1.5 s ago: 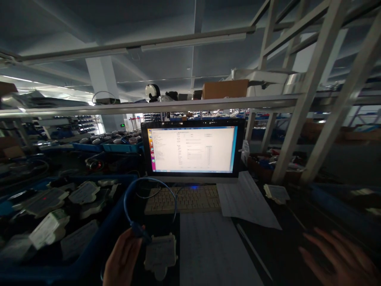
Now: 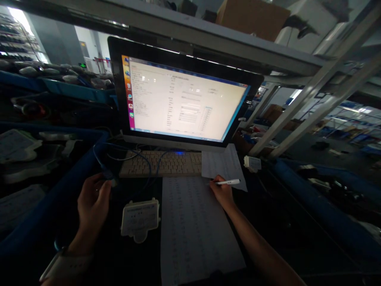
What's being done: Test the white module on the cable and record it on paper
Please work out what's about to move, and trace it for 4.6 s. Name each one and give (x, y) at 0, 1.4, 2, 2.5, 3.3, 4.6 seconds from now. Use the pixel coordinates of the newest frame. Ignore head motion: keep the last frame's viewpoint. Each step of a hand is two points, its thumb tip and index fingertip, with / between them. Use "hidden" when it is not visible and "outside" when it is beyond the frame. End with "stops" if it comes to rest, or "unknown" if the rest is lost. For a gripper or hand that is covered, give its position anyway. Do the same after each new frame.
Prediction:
white pen: (226, 182) (227, 183) (234, 186) (230, 194) (234, 190) (233, 184)
right hand: (211, 182)/(214, 186) (212, 183)/(215, 188) (221, 178)/(222, 182) (222, 180)/(216, 180) (223, 180)/(218, 177) (220, 183)/(222, 188)

